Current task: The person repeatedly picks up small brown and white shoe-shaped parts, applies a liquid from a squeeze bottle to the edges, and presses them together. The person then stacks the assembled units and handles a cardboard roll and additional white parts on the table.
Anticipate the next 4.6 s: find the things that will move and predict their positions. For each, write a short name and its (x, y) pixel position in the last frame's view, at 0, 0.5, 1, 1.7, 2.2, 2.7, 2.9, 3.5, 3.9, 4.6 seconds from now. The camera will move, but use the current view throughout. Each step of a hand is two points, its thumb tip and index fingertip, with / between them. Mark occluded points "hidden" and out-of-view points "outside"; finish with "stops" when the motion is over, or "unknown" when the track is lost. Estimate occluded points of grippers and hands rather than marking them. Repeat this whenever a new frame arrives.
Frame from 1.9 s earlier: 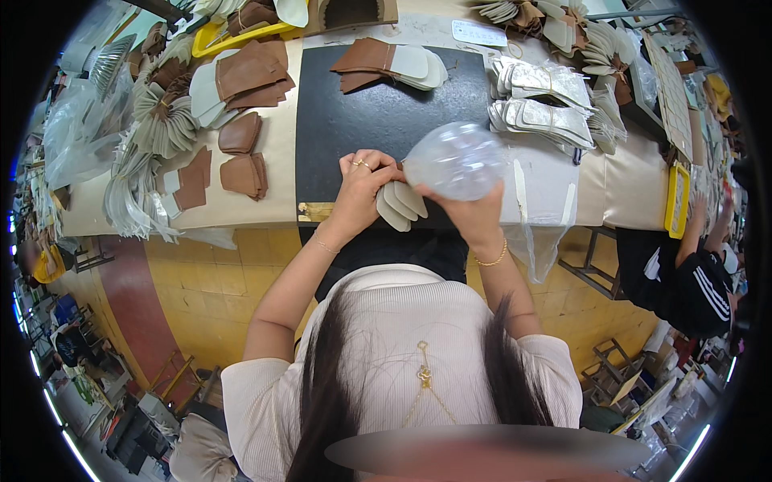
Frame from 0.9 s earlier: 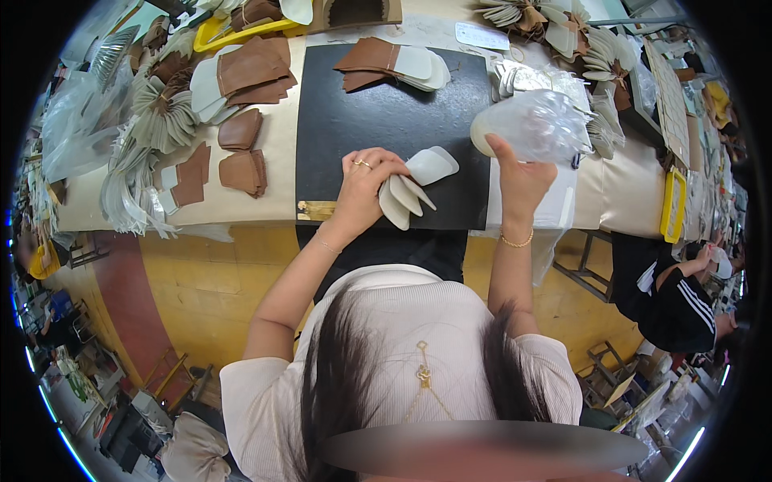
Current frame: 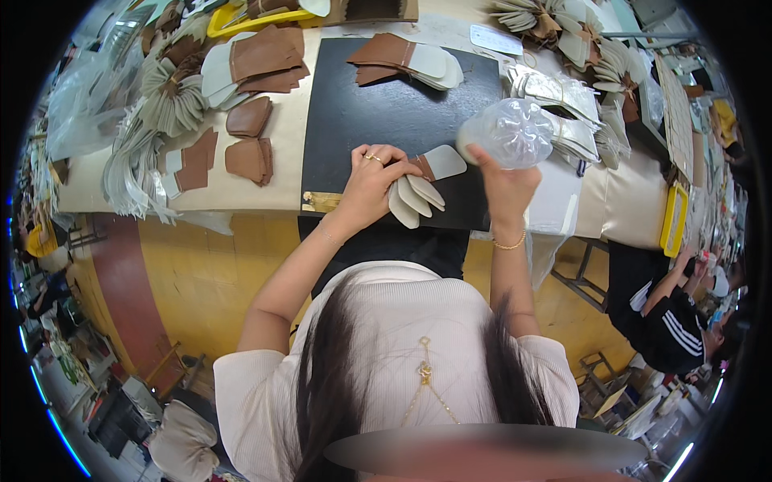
clear plastic glue bottle: (505, 135) (559, 146) (560, 142) (557, 149) (557, 169) (561, 161) (572, 163) (469, 151) (481, 104) (509, 148)
bundle of brown and white shoe parts: (416, 178) (420, 170) (385, 176) (187, 152) stops
bundle of brown and white shoe parts: (405, 55) (405, 55) (405, 55) (405, 55) (397, 64) (400, 74) (415, 140) (401, 164) stops
left hand: (409, 185)/(417, 173) (410, 180)/(413, 143) (389, 179)/(388, 158) (255, 92)/(221, 82) (391, 64)/(400, 46) (386, 88)/(384, 73) (407, 138)/(402, 120) (396, 163)/(392, 145) (398, 164)/(392, 145) (392, 167)/(396, 159)
right hand: (458, 150)/(485, 136) (524, 143)/(553, 133) (539, 137)/(567, 126) (530, 147)/(563, 131) (524, 171)/(564, 151) (534, 164)/(565, 143) (543, 161)/(574, 144) (439, 147)/(457, 120) (433, 127)/(459, 111) (461, 154)/(498, 126)

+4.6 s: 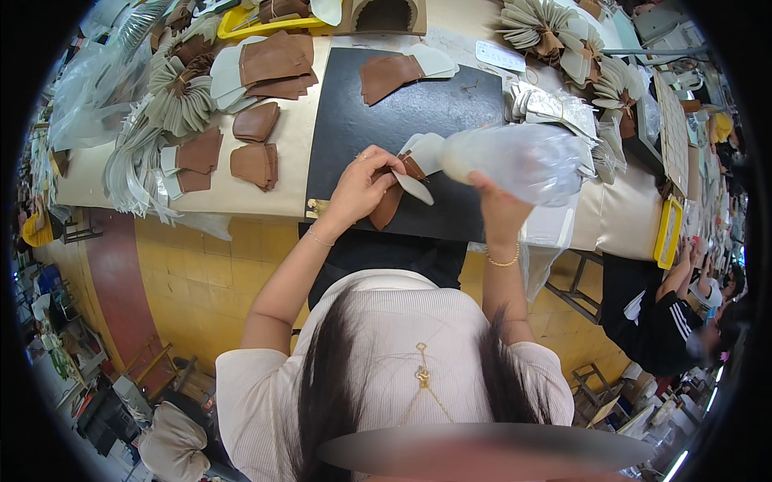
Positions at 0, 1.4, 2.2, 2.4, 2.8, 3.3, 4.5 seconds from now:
clear plastic glue bottle: (510, 163) (529, 144) (471, 123) (486, 118) (528, 116) (534, 143) (456, 203)
right hand: (465, 168)/(501, 142) (487, 147)/(528, 126) (436, 141)/(465, 121) (440, 133)/(467, 114) (484, 119)/(517, 104) (494, 149)/(536, 122) (435, 191)/(455, 147)

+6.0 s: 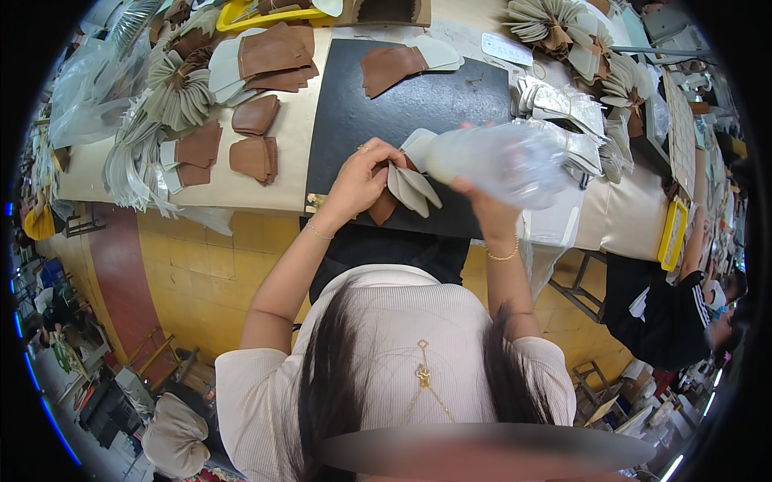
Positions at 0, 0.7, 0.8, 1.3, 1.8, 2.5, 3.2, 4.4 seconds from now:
clear plastic glue bottle: (497, 163) (512, 148) (456, 170) (527, 141) (536, 130) (504, 165) (493, 119) (464, 149)
left hand: (388, 169)/(398, 166) (391, 172)/(397, 169) (390, 171)/(397, 168) (388, 169)/(396, 165) (395, 170)/(405, 148) (391, 171)/(401, 166) (392, 166)/(402, 160) (393, 173)/(397, 161)
right hand: (443, 183)/(482, 134) (450, 156)/(482, 126) (430, 165)/(455, 131) (475, 143)/(514, 116) (489, 128)/(527, 110) (444, 182)/(490, 131) (444, 134)/(475, 112) (432, 159)/(461, 126)

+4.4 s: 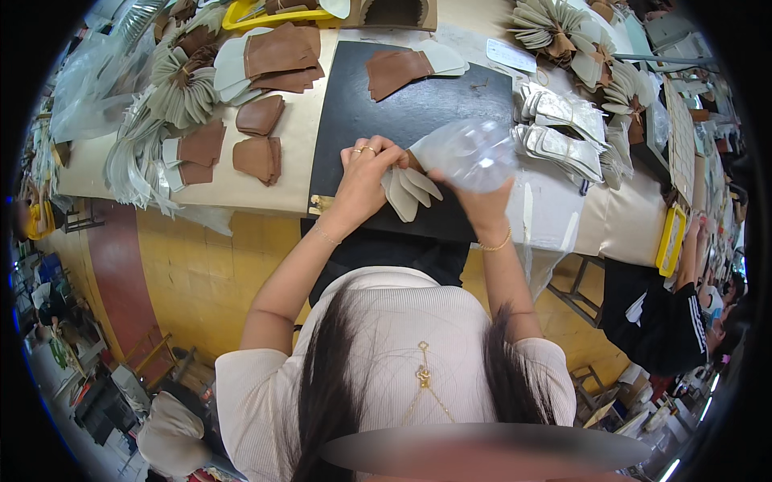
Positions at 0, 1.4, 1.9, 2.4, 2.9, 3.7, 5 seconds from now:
clear plastic glue bottle: (468, 154) (546, 136) (551, 147) (570, 172) (495, 157) (487, 89) (471, 109)
bundle of brown and white shoe parts: (408, 175) (191, 161) (189, 172) stops
bundle of brown and white shoe parts: (416, 66) (416, 66) (416, 66) (418, 113) (416, 146) stops
left hand: (396, 176)/(401, 165) (193, 163)/(158, 196) (238, 117)/(200, 118) (418, 120)/(409, 90) (412, 152)/(413, 131) (414, 153)/(412, 132) (404, 152)/(415, 132)
right hand: (436, 164)/(465, 131) (522, 140)/(554, 114) (525, 150)/(557, 127) (542, 172)/(573, 149) (461, 151)/(495, 126) (447, 106)/(486, 89) (444, 118)/(469, 113)

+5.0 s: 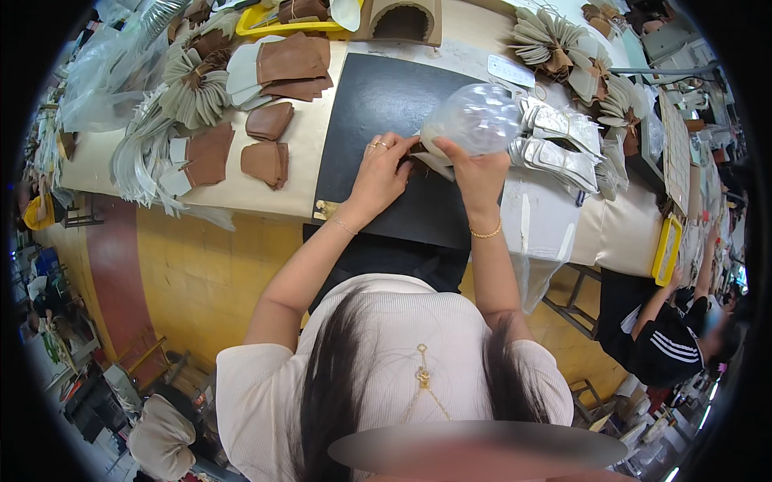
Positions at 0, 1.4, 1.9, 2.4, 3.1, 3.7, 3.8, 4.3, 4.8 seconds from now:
clear plastic glue bottle: (472, 122) (510, 147) (486, 163) (509, 125) (547, 139) (469, 161) (503, 139) (479, 110) (531, 123)
left hand: (407, 163)/(418, 143) (404, 169)/(414, 166) (409, 174)/(421, 165) (412, 173)/(422, 162) (412, 172)/(417, 159) (411, 179)/(418, 168) (411, 180)/(418, 168) (414, 177)/(421, 166) (413, 171)/(421, 154)
right hand: (447, 129)/(470, 125) (477, 161)/(512, 131) (455, 166)/(495, 139) (472, 131)/(497, 120) (514, 137)/(546, 127) (442, 164)/(472, 135) (467, 144)/(492, 128) (437, 125)/(471, 107) (490, 128)/(520, 116)

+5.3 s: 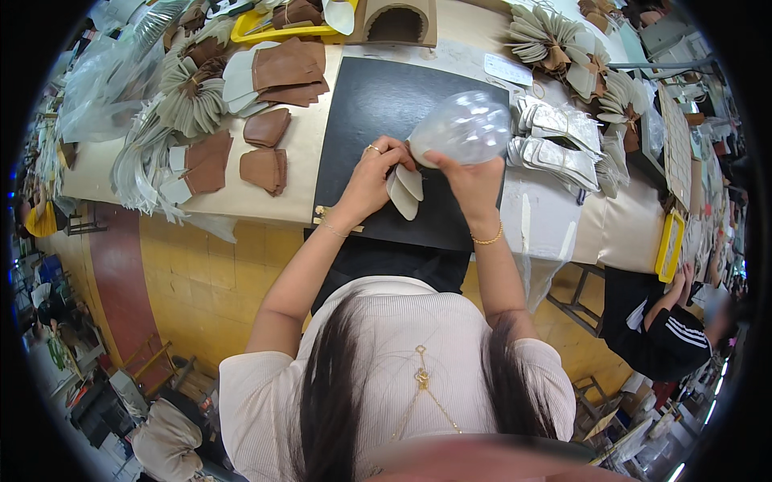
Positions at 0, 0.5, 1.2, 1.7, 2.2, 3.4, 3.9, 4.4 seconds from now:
clear plastic glue bottle: (460, 131) (468, 94) (591, 57) (484, 13) stops
bundle of brown and white shoe parts: (407, 172) (410, 162) (419, 161) (366, 153) (186, 169) (196, 161) stops
brown cardboard roll: (397, 20) (397, 20) (397, 20) (397, 20) (397, 20) outside (430, 143) (437, 196)
left hand: (406, 176)/(409, 166) (410, 177)/(411, 165) (417, 159)/(405, 132) (360, 160)/(352, 133) (190, 167)/(149, 200) (386, 157)/(366, 118) (303, 123)/(312, 94) (385, 127)/(393, 107)
right hand: (432, 149)/(455, 124) (429, 115)/(464, 92) (558, 50)/(572, 53) (459, 21)/(491, 14) (475, 25)/(527, 19) outside (409, 215)/(393, 177) (545, 198)/(557, 173)

